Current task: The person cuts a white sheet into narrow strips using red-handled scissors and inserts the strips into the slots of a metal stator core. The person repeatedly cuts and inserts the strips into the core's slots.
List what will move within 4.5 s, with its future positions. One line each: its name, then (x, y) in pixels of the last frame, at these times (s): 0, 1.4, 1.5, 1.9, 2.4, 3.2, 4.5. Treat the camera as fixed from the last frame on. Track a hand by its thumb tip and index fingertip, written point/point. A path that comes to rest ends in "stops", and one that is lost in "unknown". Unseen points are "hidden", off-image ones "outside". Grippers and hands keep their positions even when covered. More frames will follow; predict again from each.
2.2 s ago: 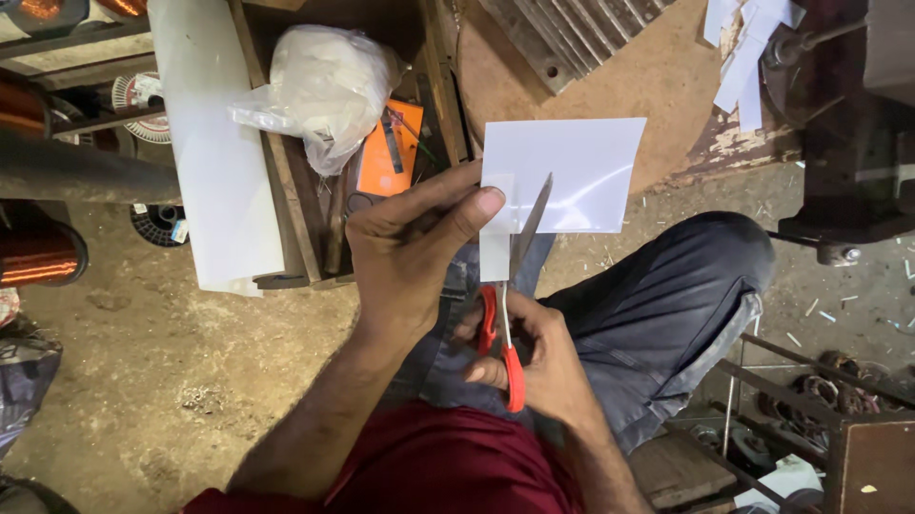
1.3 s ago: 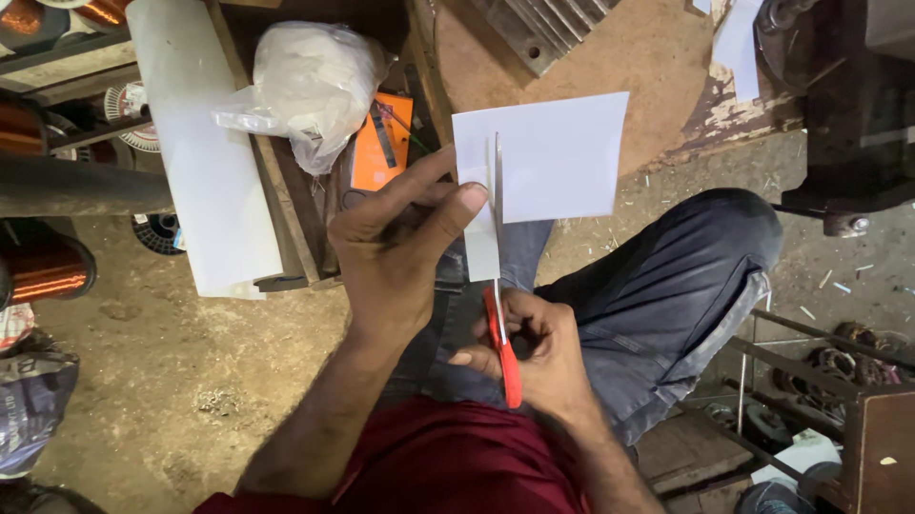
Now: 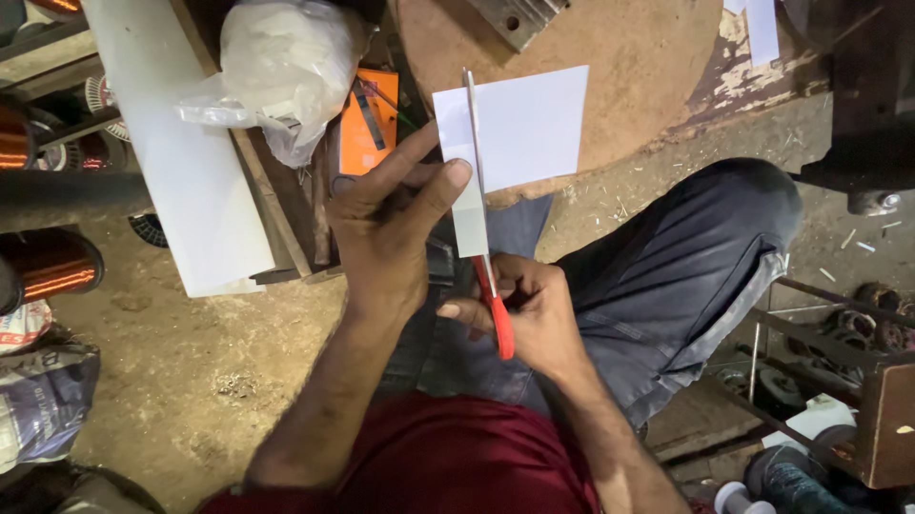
red-handled scissors: (488, 257) (502, 134) (488, 156) (502, 144) (653, 215) (483, 306) (490, 279)
white sheet: (515, 128) (490, 157) (487, 172) (486, 177) (489, 182) (496, 177) (501, 167)
small white template strip: (469, 214) (445, 234) (445, 232) (433, 229) (455, 225) (455, 243) (464, 242)
left hand: (464, 175)/(438, 120) (438, 214)/(428, 189) (437, 212)/(429, 188) (422, 209)/(414, 185) (446, 205)/(435, 182) (447, 208)/(423, 161) (454, 206)/(428, 156)
right hand: (449, 314)/(476, 303) (515, 182)/(537, 160) (514, 204)/(528, 175) (511, 197)/(538, 186) (575, 211)/(603, 193) (449, 401)/(459, 328) (450, 351)/(478, 321)

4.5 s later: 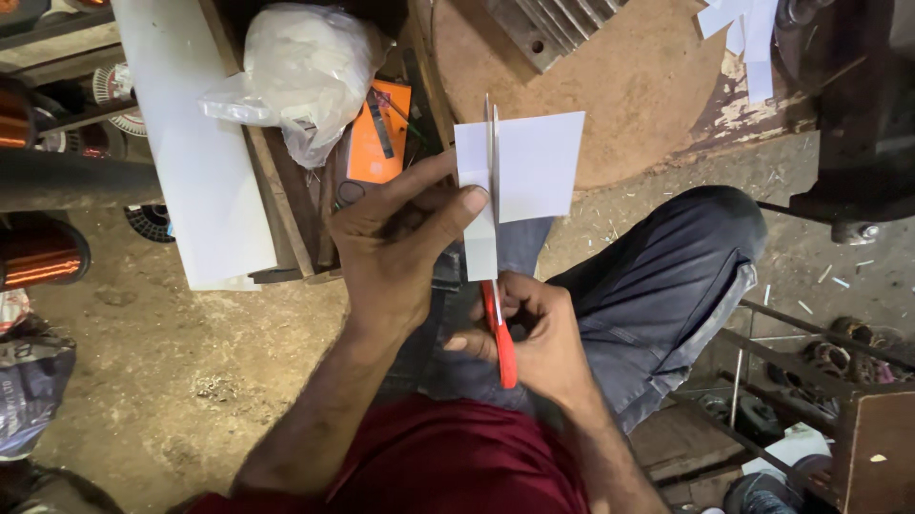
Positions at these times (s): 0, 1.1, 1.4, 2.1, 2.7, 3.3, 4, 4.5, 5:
red-handled scissors: (496, 278) (692, 164) (645, 127) (599, 174) (526, 306) (501, 293) (498, 284) (498, 283) (501, 255)
white sheet: (520, 167) (540, 133) (540, 133) (510, 194) (510, 179) (513, 174) (506, 165) (509, 165) (512, 150)
small white template strip: (480, 237) (476, 237) (454, 238) (491, 243) (482, 231) (486, 233) (483, 231) (486, 231) (492, 215)
left hand: (473, 202)/(452, 153) (476, 216)/(464, 179) (454, 212)/(446, 188) (486, 215)/(478, 190) (476, 203)/(464, 173) (479, 200)/(462, 164) (475, 197)/(459, 150) (480, 196)/(461, 151) (486, 179)/(467, 133)
right hand: (454, 346)/(483, 319) (606, 188)/(625, 182) (620, 134)/(645, 111) (536, 196)/(555, 177) (507, 384)/(493, 320) (458, 367)/(474, 312) (456, 347)/(489, 338) (460, 350)/(484, 331) (464, 319)/(488, 304)

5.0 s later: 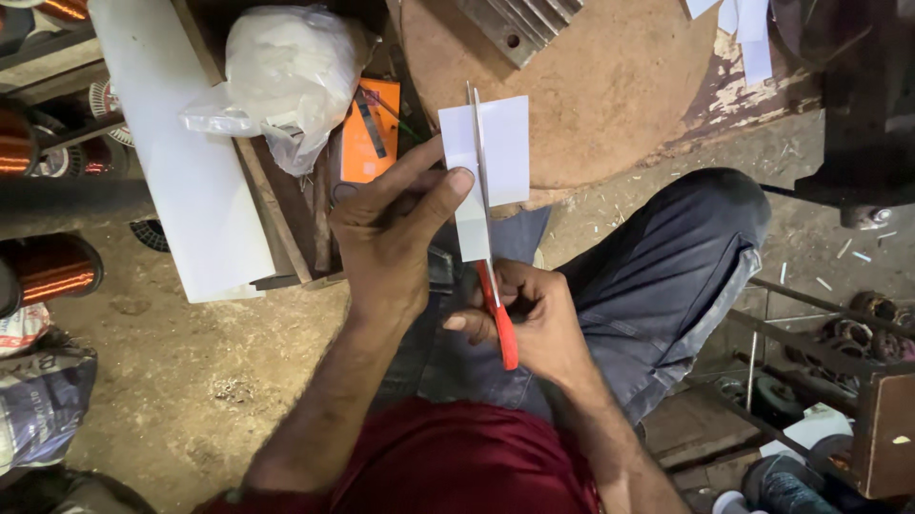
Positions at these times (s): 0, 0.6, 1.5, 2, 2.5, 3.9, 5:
red-handled scissors: (489, 257) (547, 236) (492, 111) (556, 170) (530, 291) (489, 292) (528, 299)
white sheet: (488, 151) (510, 134) (516, 95) (483, 167) (488, 178) (473, 169) (523, 155)
small white template strip: (472, 220) (478, 212) (462, 245) (475, 238) (470, 252) (468, 258) (458, 261)
white cut strip: hidden (461, 146) (750, 21) stops
left hand: (462, 184)/(440, 137) (469, 172)/(455, 133) (458, 221)/(451, 193) (470, 206)/(467, 183) (465, 220)/(452, 190) (462, 221)/(438, 167) (447, 226)/(425, 176)
right hand: (453, 325)/(479, 307) (488, 286)/(508, 271) (528, 159)/(544, 132) (497, 193)/(519, 154) (505, 376)/(487, 304) (449, 356)/(479, 346) (487, 372)/(501, 340)

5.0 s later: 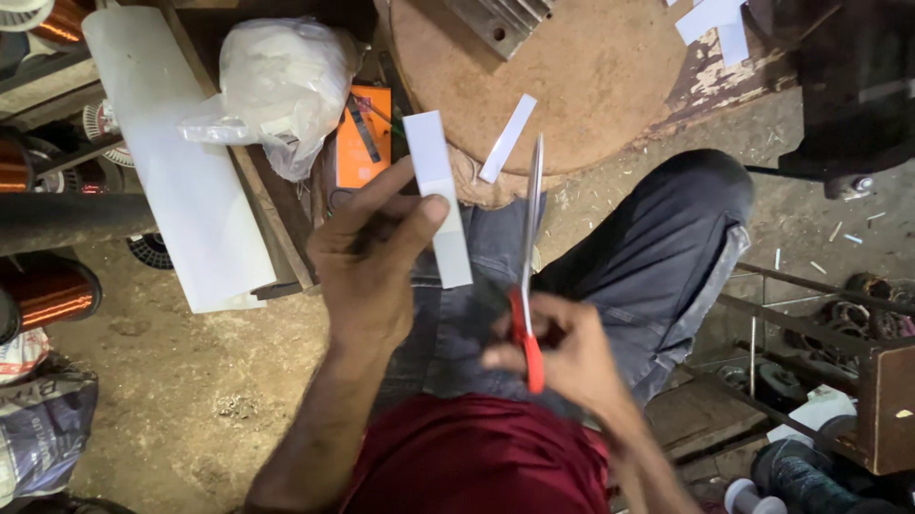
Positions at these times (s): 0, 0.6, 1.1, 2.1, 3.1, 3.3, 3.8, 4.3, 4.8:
red-handled scissors: (526, 286) (547, 342) stops
white sheet: (508, 137) (519, 129) (666, 140) hidden hidden hidden hidden hidden hidden
small white template strip: (450, 246) (445, 216) (524, 216) hidden hidden hidden hidden hidden hidden
finned metal stator housing: (500, 20) (500, 20) (500, 20) (500, 20) outside outside (498, 127) (487, 68) (519, 37)
white cut strip: (429, 160) (423, 136) (533, 154) (571, 155) (601, 170) (607, 173) (606, 172) (595, 145) (599, 131)
left hand: (437, 212)/(414, 164) (426, 186)/(412, 158) (514, 191)/(502, 166) (550, 167)/(549, 151) outside outside outside/(360, 20) outside (492, 14)/outside
right hand: (489, 358)/(501, 327) (492, 230)/(517, 137) (658, 163)/(669, 135) (583, 200)/(601, 119) (607, 191)/(622, 142) (616, 196)/(629, 151) (617, 197)/(623, 157) (596, 170)/(607, 125) (593, 142)/(600, 104)

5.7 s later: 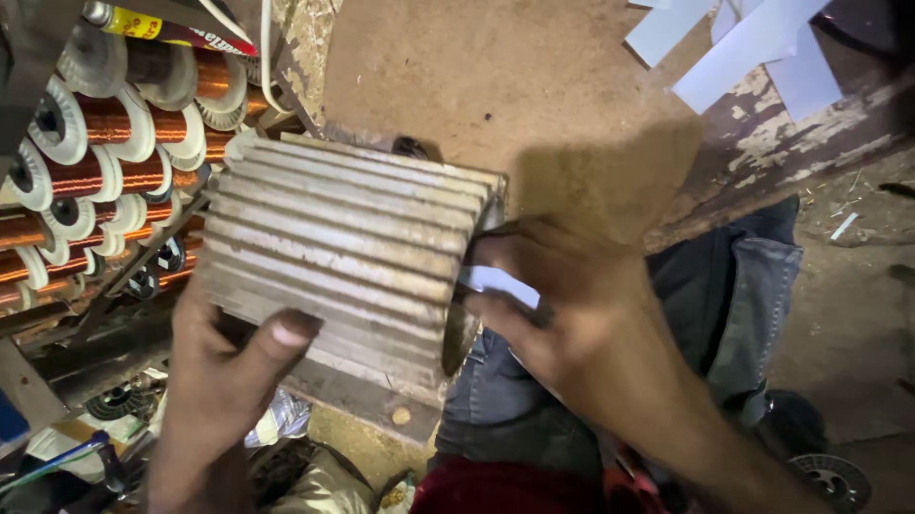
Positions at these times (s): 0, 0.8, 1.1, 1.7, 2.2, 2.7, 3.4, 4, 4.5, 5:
finned metal stator housing: (350, 271) (353, 269) (350, 271) (347, 269) (343, 257) (327, 259) (296, 278) (296, 278) (313, 272) (339, 269)
white cut strip: (743, 50) (743, 50) (743, 50) (743, 50) (743, 50) (743, 50) (634, 150) (580, 313) (460, 249) (466, 269)
white cut strip: (497, 286) (449, 285) (452, 286) hidden hidden hidden hidden hidden hidden hidden
left hand: (296, 320)/(276, 233) (291, 319)/(282, 242) (290, 317)/(275, 245) (293, 319)/(281, 239) (303, 307)/(294, 242) (294, 312)/(267, 206) (342, 369)/(228, 262) (456, 297)/(420, 290) (251, 255)/(172, 154) (257, 268)/(243, 180)
right hand: (468, 303)/(480, 262) (449, 301)/(452, 258) (476, 306)/(484, 271) (471, 298)/(475, 285) (492, 305)/(473, 273) (506, 360)/(452, 317) (654, 187)/(716, 168) (470, 329)/(485, 284) (485, 269)/(481, 247) (489, 311)/(477, 284)

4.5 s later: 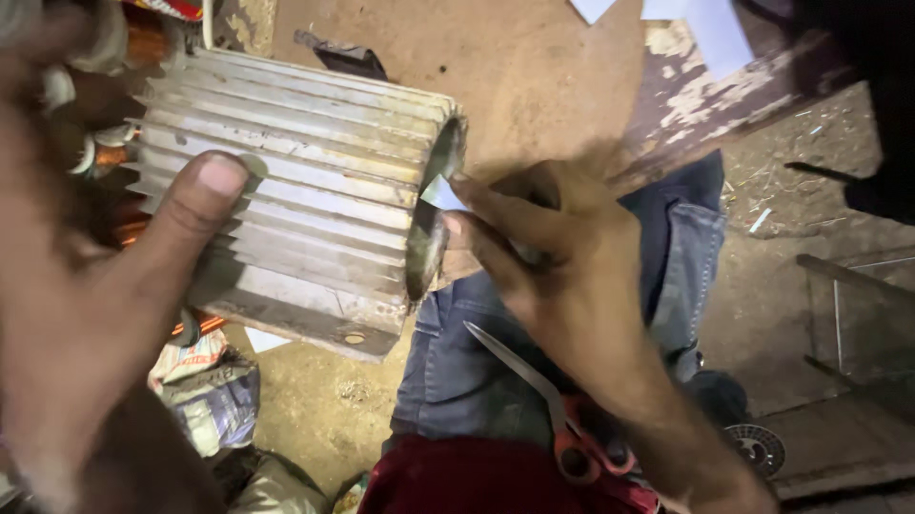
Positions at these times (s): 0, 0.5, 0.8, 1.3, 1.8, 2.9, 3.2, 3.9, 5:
finned metal stator housing: (297, 197) (318, 209) (312, 214) (308, 210) (295, 216) (310, 206) (302, 202) (313, 199) (291, 185)
white cut strip: (443, 196) (449, 216) (452, 228) (463, 226) (442, 223) hidden hidden hidden hidden
white cut strip: (718, 34) (718, 34) (718, 34) (718, 34) (718, 34) (718, 34) (718, 34) (718, 34) (698, 97)
left hand: (234, 164)/(143, 54) (235, 193)/(214, 111) (235, 181)/(156, 136) (215, 194)/(227, 142) (211, 216)/(238, 194) (224, 181)/(198, 90) (218, 186)/(215, 103) (228, 183)/(223, 89) (274, 180)/(130, 63)
right hand: (470, 213)/(466, 190) (471, 258)/(460, 230) (445, 229)/(452, 213) (479, 252)/(479, 217) (482, 249)/(472, 212) (483, 251)/(447, 208) (477, 251)/(438, 222) (487, 259)/(452, 217) (720, 168)/(781, 114)

